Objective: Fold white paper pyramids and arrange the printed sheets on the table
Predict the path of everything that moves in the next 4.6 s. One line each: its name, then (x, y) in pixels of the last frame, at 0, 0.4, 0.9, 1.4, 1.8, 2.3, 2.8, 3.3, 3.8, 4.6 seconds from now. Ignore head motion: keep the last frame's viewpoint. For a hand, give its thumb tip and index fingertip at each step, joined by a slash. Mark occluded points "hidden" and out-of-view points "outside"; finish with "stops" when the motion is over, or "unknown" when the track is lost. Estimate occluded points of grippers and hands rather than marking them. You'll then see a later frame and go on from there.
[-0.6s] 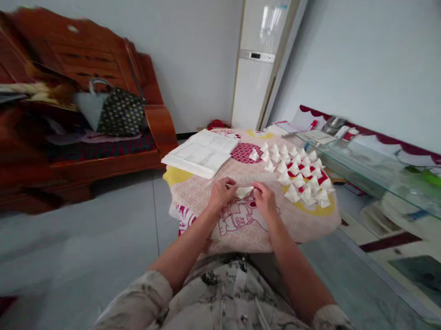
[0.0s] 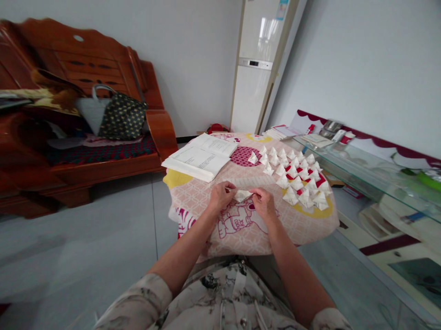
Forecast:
folded white paper pyramid: (243, 195) (243, 192) (258, 175) (258, 166) stops
left hand: (234, 191)/(235, 189) (234, 187)/(233, 185) (234, 176)/(236, 174) (223, 169)/(220, 165) (218, 170)/(215, 165) (220, 168)/(215, 165) stops
right hand: (255, 196)/(248, 193) (255, 196)/(249, 194) (264, 183)/(259, 184) (261, 170)/(261, 167) (254, 174)/(251, 174) (252, 175)/(248, 177) stops

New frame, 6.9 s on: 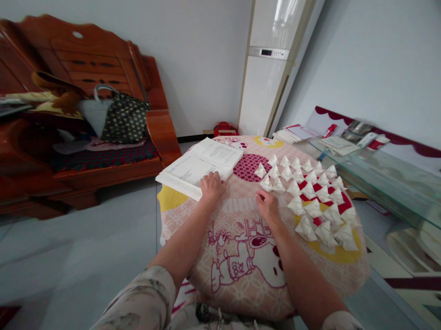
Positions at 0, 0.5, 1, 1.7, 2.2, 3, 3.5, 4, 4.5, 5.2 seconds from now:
printed white paper sheet: hidden hidden (221, 179) (221, 179) (219, 179) (231, 194) (255, 216) (258, 223) (257, 220) (263, 227)
left hand: (221, 181)/(218, 177) (217, 179)/(215, 179) (213, 174)/(212, 177) (206, 180)/(210, 176) (208, 181)/(213, 176) (208, 179)/(212, 175) (210, 181)/(213, 177) (244, 225)/(251, 213) (242, 235)/(251, 218) (252, 238)/(260, 218)
right hand: (258, 196)/(254, 198) (258, 195)/(254, 198) (257, 195)/(254, 196) (231, 193)/(224, 188) (225, 187)/(221, 188) (238, 208)/(233, 202) (262, 246)/(259, 248) (258, 254)/(255, 253) (285, 250)/(275, 250) (289, 258)/(286, 263)

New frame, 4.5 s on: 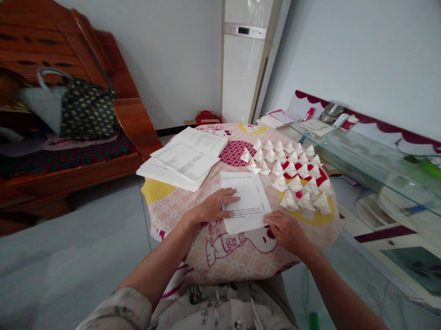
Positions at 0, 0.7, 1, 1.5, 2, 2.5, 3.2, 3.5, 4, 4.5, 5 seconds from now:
printed white paper sheet: (245, 201) (251, 207) (252, 211) stops
left hand: (233, 216)/(240, 200) (242, 218)/(248, 199) (240, 217)/(244, 197) (251, 195)/(253, 185) stops
right hand: (272, 223)/(263, 225) (275, 229)/(274, 234) (279, 239)/(270, 231) (264, 173)/(260, 172) (252, 150)/(249, 153) (249, 150)/(245, 151) (249, 147)/(245, 149) (252, 156)/(252, 159) (254, 160)/(252, 163) (253, 160)/(252, 161) (268, 162)/(264, 165)

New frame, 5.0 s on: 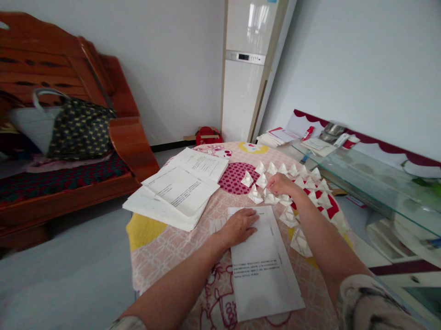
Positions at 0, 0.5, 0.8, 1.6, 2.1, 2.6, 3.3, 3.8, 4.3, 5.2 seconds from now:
printed white paper sheet: (260, 256) (260, 256) (260, 256) (260, 256) (260, 256) (260, 256) (260, 256) (260, 256) (272, 246) (274, 251)
printed white paper sheet: (180, 189) (180, 189) (180, 189) (180, 189) (179, 189) (179, 189) (218, 226) (228, 249) (231, 255) (234, 254)
left hand: (255, 230)/(260, 218) (255, 229)/(260, 218) (255, 229)/(260, 218) (253, 226)/(256, 215) (208, 196)/(203, 187) (211, 193)/(205, 190) (228, 238)/(232, 236) (241, 293)/(249, 286) (248, 303)/(250, 269) (246, 280)/(249, 252)
right hand: (274, 189)/(269, 192) (273, 189)/(271, 192) (273, 190)/(271, 192) (259, 225)/(258, 230) (257, 228)/(254, 230) (257, 228)/(254, 231) (249, 213)/(242, 224) (259, 254)/(252, 247) (259, 263)/(259, 245) (292, 269)/(292, 276)

